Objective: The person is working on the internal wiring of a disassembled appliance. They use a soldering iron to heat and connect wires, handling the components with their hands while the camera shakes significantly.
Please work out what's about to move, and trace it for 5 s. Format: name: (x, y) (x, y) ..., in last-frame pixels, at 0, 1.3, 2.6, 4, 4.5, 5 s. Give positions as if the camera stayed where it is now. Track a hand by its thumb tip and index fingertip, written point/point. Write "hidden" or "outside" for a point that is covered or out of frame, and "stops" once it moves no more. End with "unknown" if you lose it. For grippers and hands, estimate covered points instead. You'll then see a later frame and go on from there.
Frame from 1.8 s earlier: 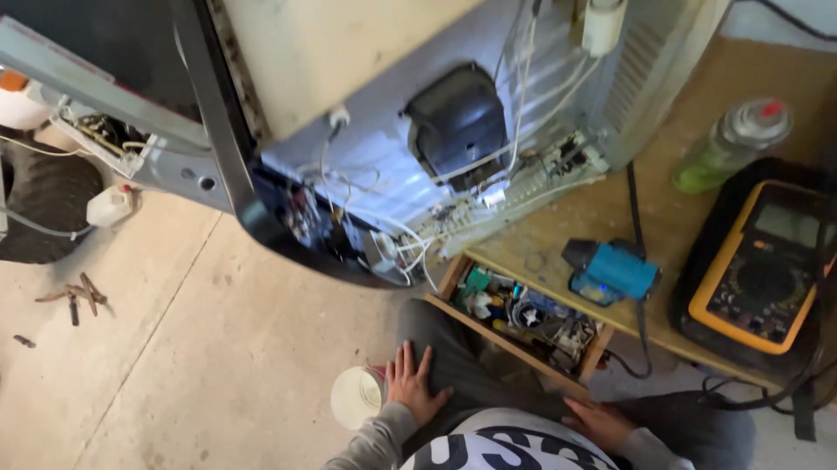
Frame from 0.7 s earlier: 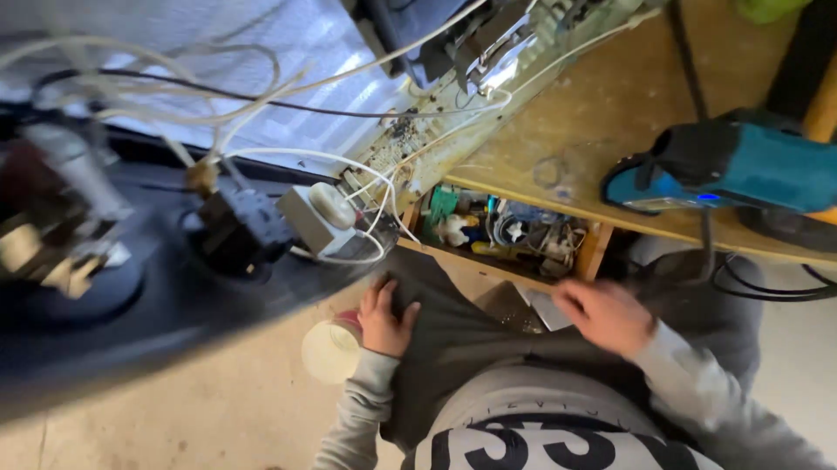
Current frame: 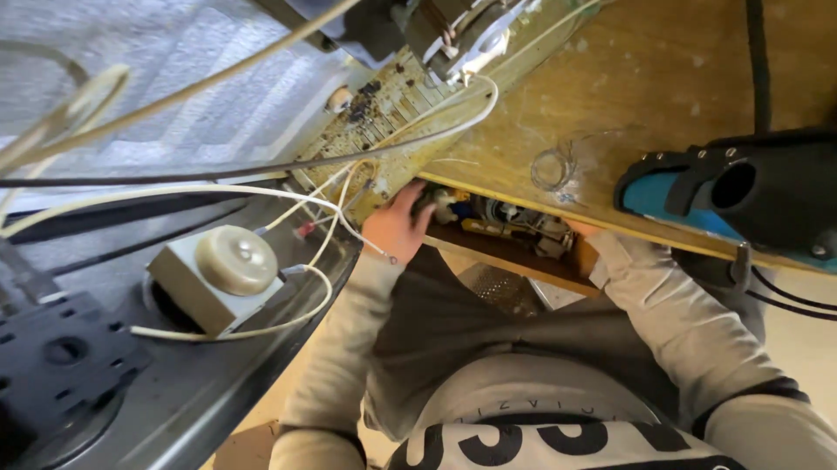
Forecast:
loose white wire: (268, 192) (268, 192) (330, 168) (386, 239) (385, 233) (379, 247)
small crumpled white tube: hidden hidden (536, 282) (530, 389) (532, 385) (587, 463)
left hand: (435, 209)/(425, 187) (505, 180)/(509, 164) (389, 307)/(396, 298) (482, 406)/(487, 394) (474, 394)/(478, 379) (492, 409)/(487, 395)
right hand: (550, 211)/(553, 173) (563, 207)/(573, 183) (543, 300)/(546, 261) (561, 397)/(543, 362) (563, 391)/(539, 353) (546, 444)/outside

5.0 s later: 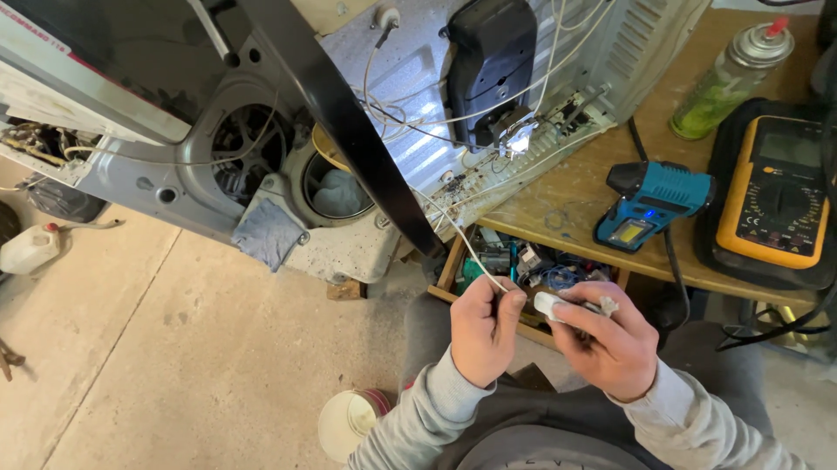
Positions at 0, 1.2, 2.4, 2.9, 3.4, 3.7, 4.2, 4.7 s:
loose white wire: (452, 223) (450, 223) (405, 250) (399, 258) (402, 258) (401, 260) (396, 259) (395, 258)
small crumpled white tube: (570, 308) (561, 308) (548, 287) (551, 276) (547, 274) (544, 283) (541, 281) (549, 269)
left hand: (517, 290)/(514, 294) (514, 289)/(513, 295) (499, 267)/(497, 277) stops
right hand: (550, 318)/(562, 305) (553, 317)/(557, 308) (542, 301)/(542, 284) (537, 291)/(537, 275) (534, 289)/(533, 272) (533, 294)/(532, 277) (533, 294)/(531, 279) (537, 285)/(535, 269)

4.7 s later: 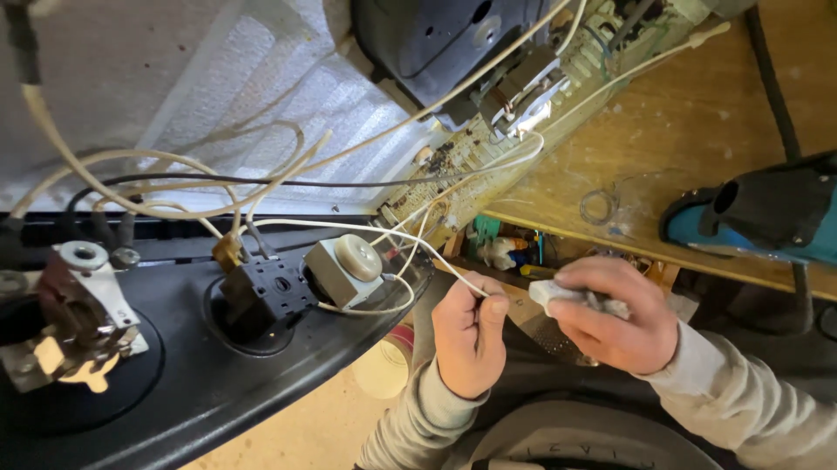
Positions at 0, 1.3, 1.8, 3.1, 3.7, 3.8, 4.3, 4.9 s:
loose white wire: (388, 231) (401, 230) (400, 231) (404, 240) (400, 230) (390, 227) (349, 298) (389, 280)
small crumpled white tube: (573, 300) (562, 272) (570, 318) (555, 341) (575, 312) (584, 282) hidden hidden
left hand: (500, 295)/(502, 301) (488, 304)/(487, 304) (498, 307)/(495, 319) (503, 307)/(504, 317) (491, 309)/(494, 317) (481, 313)/(483, 320) (474, 445)/(463, 450) (494, 407)/(481, 409)
right hand: (557, 314)/(550, 309) (565, 280)/(567, 258) (560, 318)/(573, 296) (559, 347)/(561, 342) (571, 326)/(572, 306) (577, 298)/(577, 277) (546, 295)/(549, 283) (522, 426)/(532, 413)

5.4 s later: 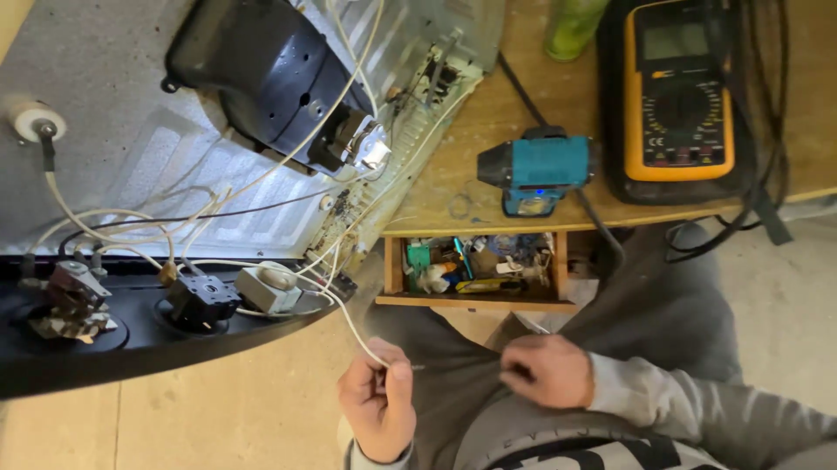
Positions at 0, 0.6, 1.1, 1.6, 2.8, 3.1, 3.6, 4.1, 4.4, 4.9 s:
loose white wire: (327, 292) (324, 271) (316, 253) (340, 244) (325, 273) (298, 237) (240, 231) hidden hidden hidden
black soldering iron: hidden outside outside hidden (419, 267) (442, 251) (480, 255) (455, 254) (448, 251) (459, 254)
left hand: (401, 360)/(402, 366) (398, 318)/(398, 311) (389, 310)/(382, 301) (395, 295)/(395, 286) (396, 341)/(390, 326) (388, 293)/(385, 291) (321, 233)/(322, 236) (324, 224)/(324, 226) (326, 224)/(321, 227) (321, 225)/(313, 224)
right hand: (507, 383)/(513, 374) outside outside (802, 268)/outside (420, 258)/(421, 242) (427, 238)/(429, 228) (457, 242)/(463, 232) (430, 244)/(443, 233) (424, 243)/(434, 231) (431, 242)/(445, 235)

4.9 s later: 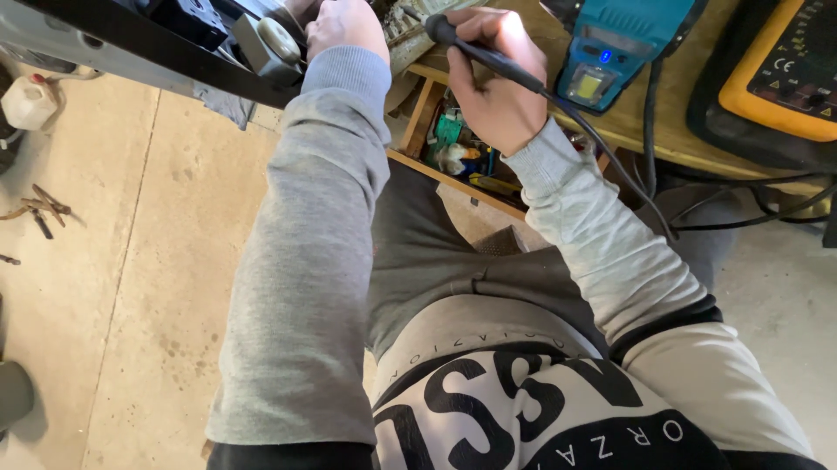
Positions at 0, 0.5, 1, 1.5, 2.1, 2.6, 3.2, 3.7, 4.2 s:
loose white wire: hidden (277, 12) (273, 10) (270, 6) (269, 0) (270, 2) outside outside outside
black soldering iron: (475, 50) (482, 49) (475, 53) (474, 45) (468, 43) (468, 36) (471, 26) (472, 25) (480, 22)
left hand: (352, 14)/(345, 15) (354, 12)/(354, 24) stops
right hand: (454, 47)/(471, 36) (460, 50)/(482, 38) (454, 57)/(478, 42) (454, 47)/(477, 37) (448, 49)/(468, 29) (452, 43)/(470, 31) (454, 36)/(468, 21) (455, 37)/(469, 21) (465, 33)/(480, 19)

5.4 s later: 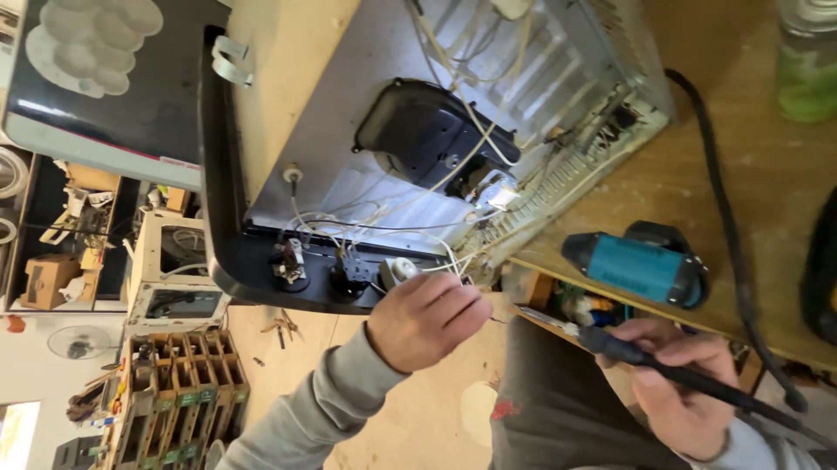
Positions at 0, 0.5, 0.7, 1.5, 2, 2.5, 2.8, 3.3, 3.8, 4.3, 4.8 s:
loose white wire: (445, 245) (411, 254) (411, 256) (409, 260) (406, 261) (404, 264) stops
black soldering iron: (634, 355) (615, 351) (617, 352) (615, 355) (615, 356) (615, 358) (613, 361) (611, 362) stops
left hand: (472, 319)/(483, 304) (451, 326)/(459, 312) (454, 327)/(459, 313) (455, 327)/(459, 316) (455, 323)/(459, 313) (456, 324)/(458, 312) stops
right hand: (640, 376)/(664, 354) (648, 369)/(661, 355) (652, 373)/(665, 361) (651, 373)/(663, 360) (652, 376)/(666, 367) (649, 382)/(662, 368) (644, 383)/(657, 371) (641, 385)/(655, 376) stops

